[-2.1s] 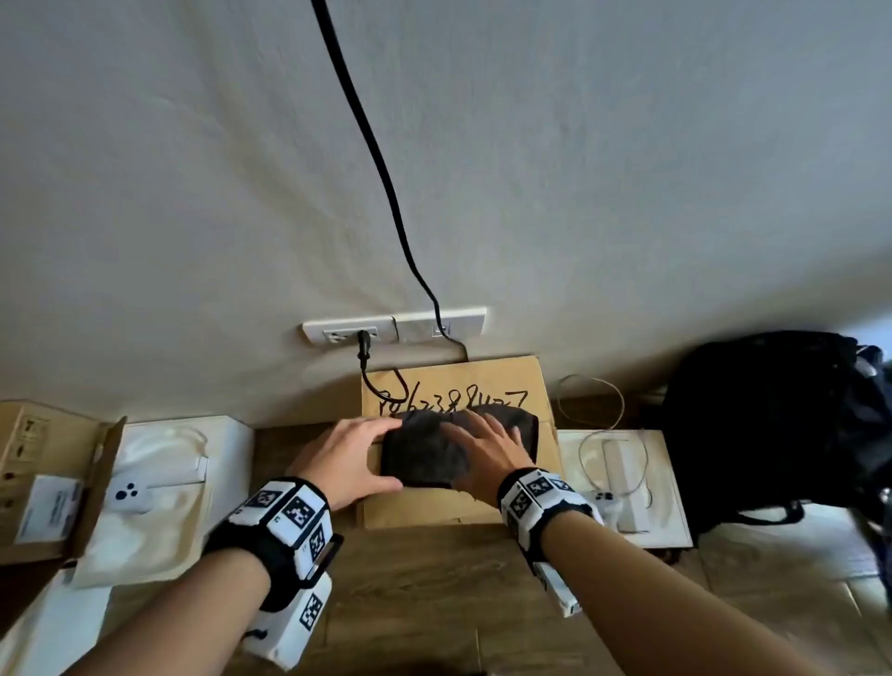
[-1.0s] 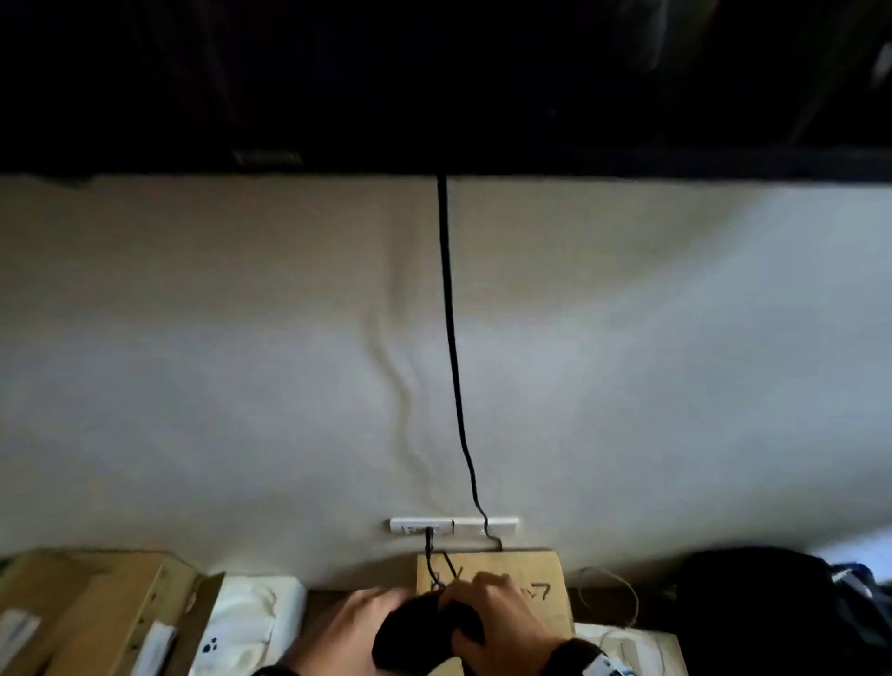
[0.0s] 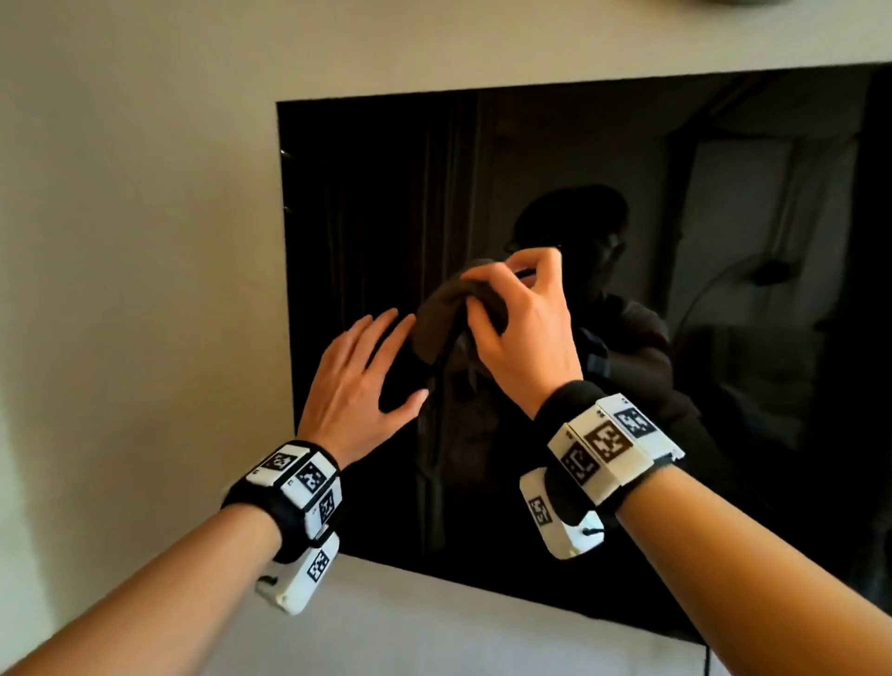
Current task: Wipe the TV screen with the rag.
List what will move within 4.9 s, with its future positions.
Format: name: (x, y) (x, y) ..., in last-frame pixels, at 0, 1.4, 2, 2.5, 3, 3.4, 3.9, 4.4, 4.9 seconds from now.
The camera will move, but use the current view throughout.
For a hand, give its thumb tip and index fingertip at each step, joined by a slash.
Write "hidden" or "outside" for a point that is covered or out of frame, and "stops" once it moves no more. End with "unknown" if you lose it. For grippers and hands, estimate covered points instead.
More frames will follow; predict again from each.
gray and yellow rag: (467, 318) (345, 162) (339, 190) (333, 254) (346, 299) (351, 313) (353, 352) (346, 422) (349, 499)
left hand: (424, 396)/(409, 333) (299, 166)/(284, 124) (294, 220)/(289, 182) (297, 274)/(299, 238) (298, 319)/(293, 279) (302, 349)/(289, 302) (301, 370)/(287, 324) (305, 418)/(291, 372) (304, 454)/(288, 411)
right hand: (476, 308)/(475, 287) (325, 190)/(330, 136) (311, 215)/(324, 161) (310, 278)/(324, 230) (316, 319)/(330, 273) (320, 335)/(334, 290) (323, 372)/(337, 337) (319, 434)/(331, 394) (319, 514)/(326, 483)

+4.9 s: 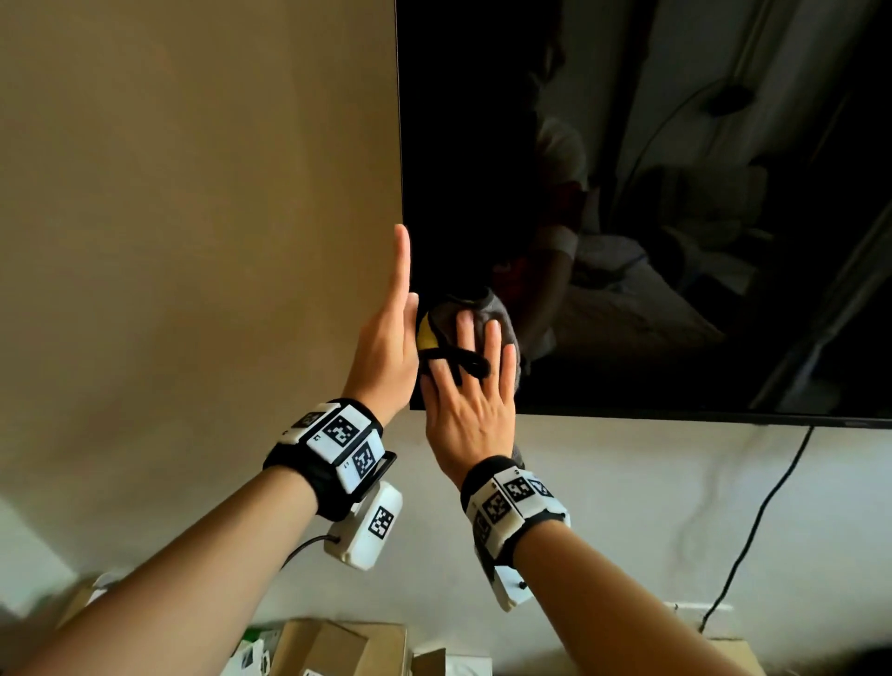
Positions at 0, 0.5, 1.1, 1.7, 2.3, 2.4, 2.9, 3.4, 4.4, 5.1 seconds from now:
gray and yellow rag: (468, 351) (545, 355) (559, 350) (597, 364) (699, 372) (695, 373) (767, 363) outside outside outside
left hand: (415, 297)/(391, 233) (423, 330)/(393, 279) (464, 405)/(419, 403) (499, 400)/(451, 403) (587, 412)/(534, 408) (598, 412)/(546, 408) (673, 409)/(617, 411) (747, 417)/(693, 420) outside outside
right hand: (430, 375)/(431, 337) (502, 367)/(519, 319) (539, 373)/(526, 325) (576, 398)/(559, 357) (675, 404)/(666, 361) (679, 404)/(671, 366) (743, 398)/(740, 355) (878, 409)/(881, 368) outside outside

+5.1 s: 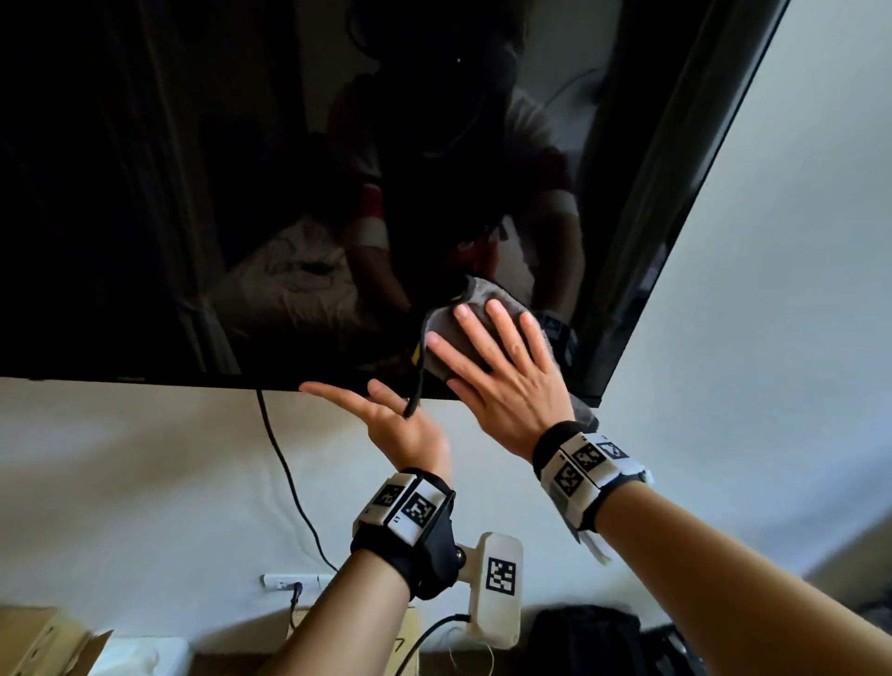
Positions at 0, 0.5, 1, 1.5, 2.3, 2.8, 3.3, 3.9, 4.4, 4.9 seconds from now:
gray and yellow rag: (485, 342) (522, 334) (567, 298) (579, 349) (594, 249) (591, 244) (648, 84) outside outside outside
left hand: (370, 387)/(307, 384) (431, 390)/(364, 382) (595, 392)/(592, 333) (597, 358)/(563, 345) (620, 276)/(630, 195) (617, 267)/(580, 228) (676, 125)/outside (716, 48)/outside outside outside
right hand: (456, 370)/(436, 328) (487, 363)/(479, 318) (539, 333)/(559, 278) (680, 330)/(672, 294) (649, 303)/(682, 244) (646, 313)/(679, 248) (661, 280)/(691, 208) (733, 82)/outside (753, 52)/outside outside

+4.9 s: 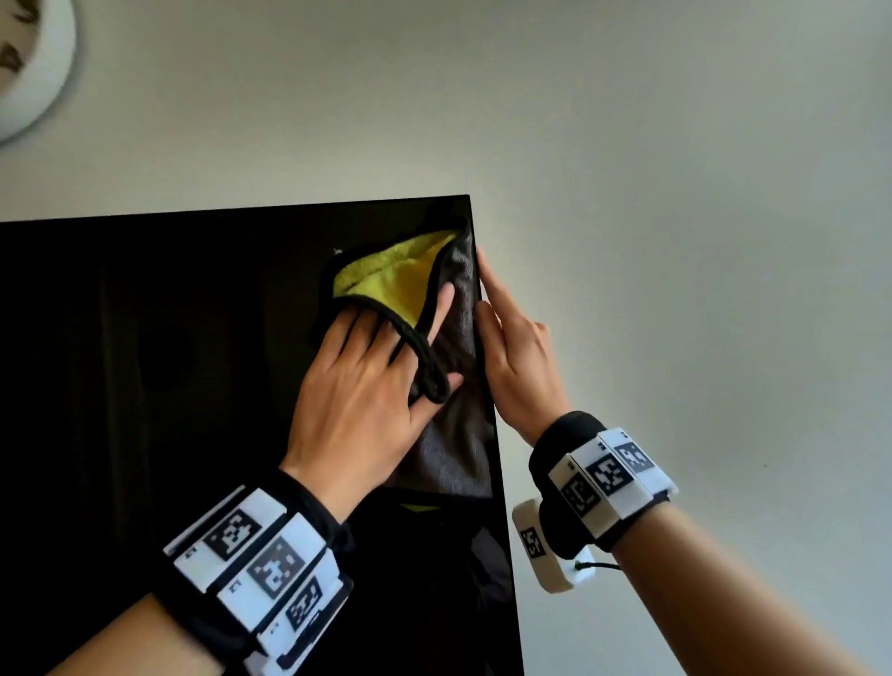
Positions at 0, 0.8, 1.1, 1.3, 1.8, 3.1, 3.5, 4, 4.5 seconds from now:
gray and yellow rag: (415, 360) (400, 292) (366, 298) (298, 296) (152, 317) (9, 339) outside outside outside
left hand: (451, 368)/(432, 281) (414, 308)/(435, 225) (396, 316)/(386, 235) (343, 310)/(325, 214) (205, 326)/(181, 229) (56, 349)/(44, 246) (50, 350)/(27, 247) outside outside
right hand: (481, 305)/(477, 249) (483, 233)/(460, 180) (437, 204)/(430, 222) (399, 200)/(376, 203) (383, 204)/(362, 187) (224, 226)/(212, 193) (229, 229)/(221, 196) outside outside

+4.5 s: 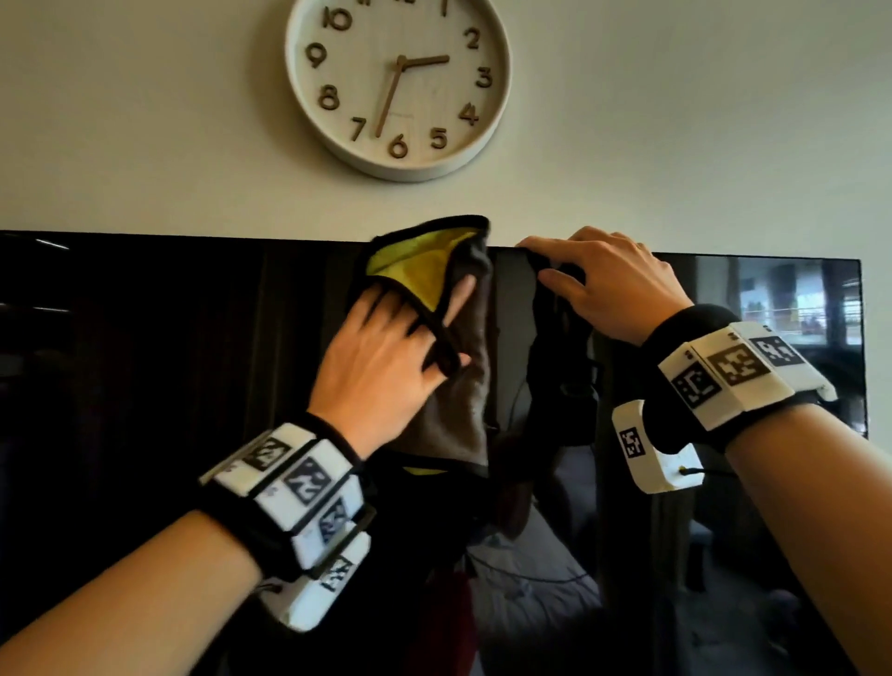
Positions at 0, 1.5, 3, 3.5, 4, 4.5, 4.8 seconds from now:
gray and yellow rag: (429, 342) (156, 334) outside outside outside outside (31, 400)
left hand: (460, 356)/(457, 283) (190, 341)/(177, 261) outside/(3, 263) outside outside outside outside
right hand: (541, 264)/(521, 233) (199, 249)/(174, 231) (20, 271)/outside outside outside outside outside/(28, 369)

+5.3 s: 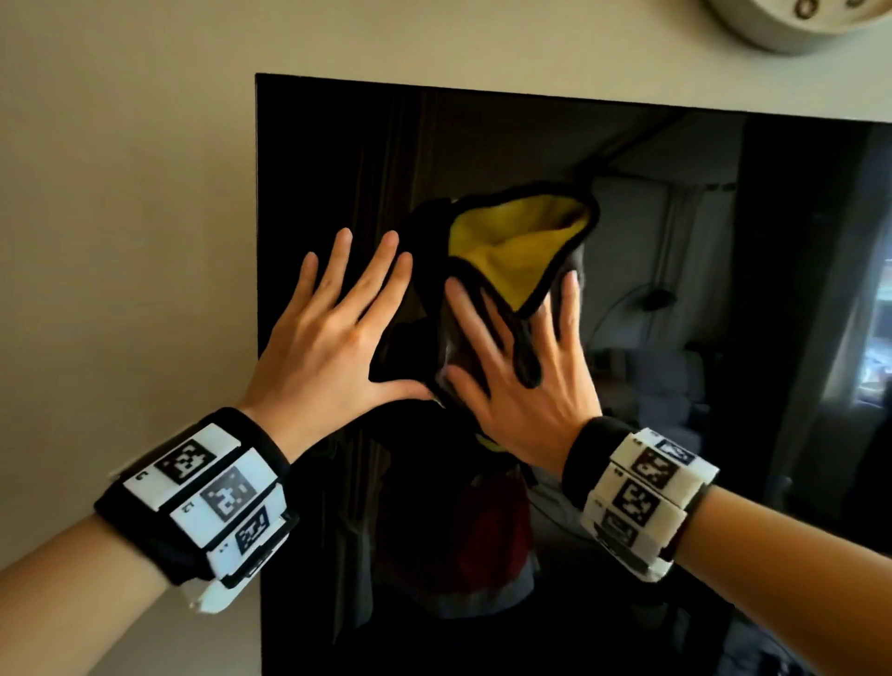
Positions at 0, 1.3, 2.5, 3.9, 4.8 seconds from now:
gray and yellow rag: (513, 307) (646, 366) (677, 440) (492, 527) (623, 545)
left hand: (429, 390)/(397, 266) (488, 464)/(499, 314) (555, 528)/(556, 361) (412, 582)/(449, 426) (462, 631)/(518, 498)
right hand: (456, 353)/(469, 276) (565, 400)/(594, 314) (612, 476)/(627, 390) (445, 573)/(453, 492) (540, 554)/(590, 480)

